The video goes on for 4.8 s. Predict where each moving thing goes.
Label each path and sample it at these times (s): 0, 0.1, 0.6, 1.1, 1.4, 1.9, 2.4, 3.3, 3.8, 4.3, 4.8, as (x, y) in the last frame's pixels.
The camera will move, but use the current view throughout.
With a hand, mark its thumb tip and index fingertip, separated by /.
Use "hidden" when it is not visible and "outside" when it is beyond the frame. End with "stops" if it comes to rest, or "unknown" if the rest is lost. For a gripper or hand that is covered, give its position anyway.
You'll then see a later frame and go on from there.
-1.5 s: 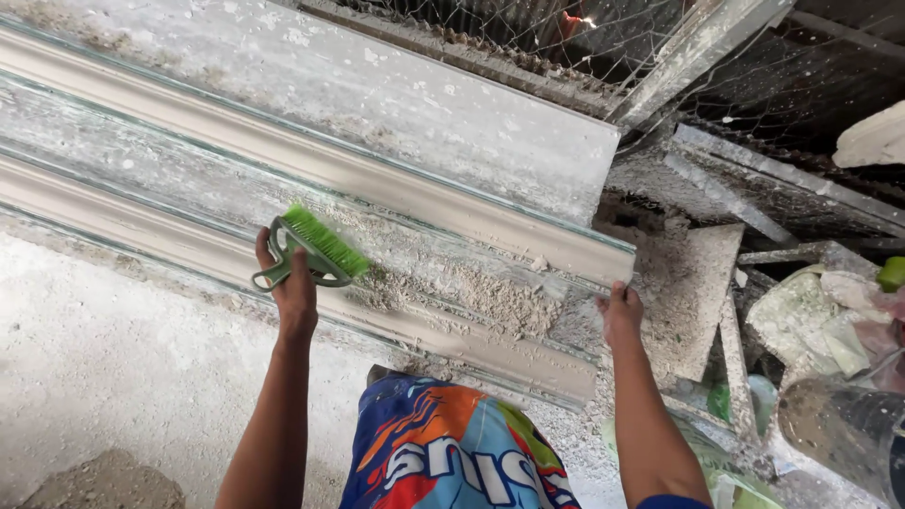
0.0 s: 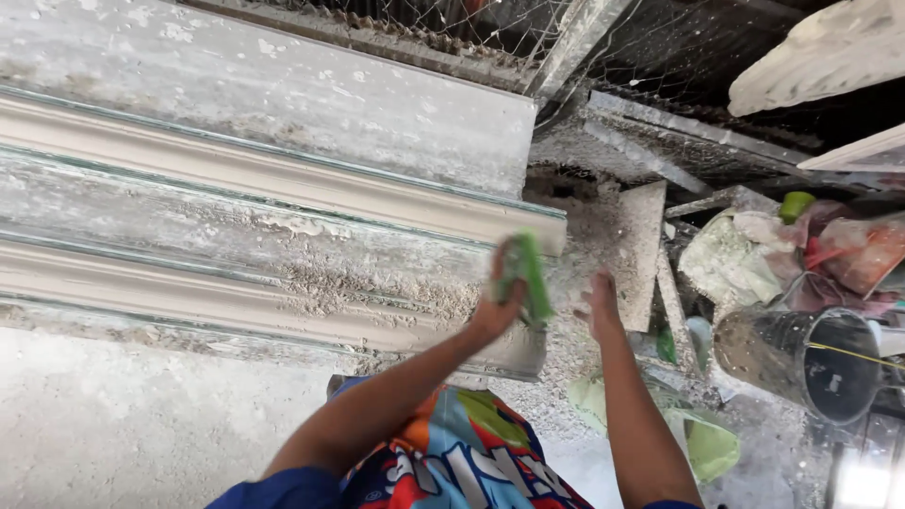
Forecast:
green scrub brush: (525, 279) (466, 247) (486, 256) (418, 254) (281, 305) (427, 327) (419, 378) (408, 427) (281, 454) (527, 495) (592, 491)
left hand: (528, 278)/(513, 232) (473, 249)/(445, 213) (501, 270)/(474, 243) (408, 259)/(388, 219) (270, 292)/(255, 273) (412, 320)/(390, 282) (422, 381)/(423, 361) (399, 441)/(399, 404) (282, 454)/(230, 445) (511, 507)/(486, 464) (578, 482)/(563, 437)
right hand: (602, 268)/(603, 266) (601, 286)/(599, 282) (564, 311)/(545, 308) (583, 330)/(568, 329) (565, 329)/(541, 326) (594, 342)/(590, 336) (576, 391)/(560, 384) (547, 441)/(523, 429) (593, 411)/(577, 404) (599, 400)/(579, 399) (591, 389)/(575, 380)

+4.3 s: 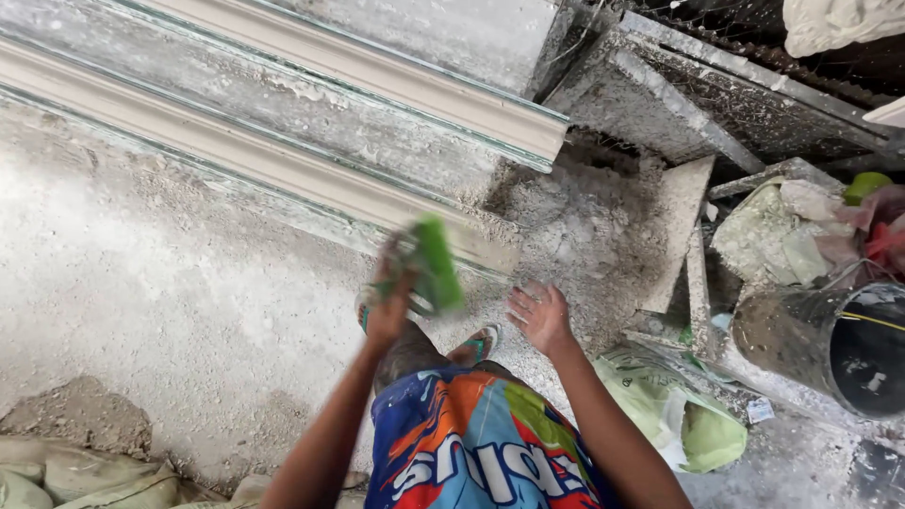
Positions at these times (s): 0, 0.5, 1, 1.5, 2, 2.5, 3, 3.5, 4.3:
green scrub brush: (428, 267) (502, 302) (533, 274) (509, 254) (301, 99) (334, 68) (463, 196) (437, 232) (493, 302)
left hand: (409, 267)/(395, 232) (489, 289)/(483, 248) (527, 254)/(519, 220) (498, 225)/(479, 196) (367, 95)/(338, 68) (336, 64)/(314, 39) (460, 185)/(458, 148) (423, 228)/(419, 211) (488, 302)/(484, 263)
right hand: (551, 281)/(533, 280) (547, 273)/(534, 268) (558, 256)/(540, 257) (557, 259)/(554, 258) (556, 235)/(553, 232) (570, 229)/(567, 233) (544, 251)/(537, 253) (542, 264)/(523, 267) (552, 271)/(536, 278)

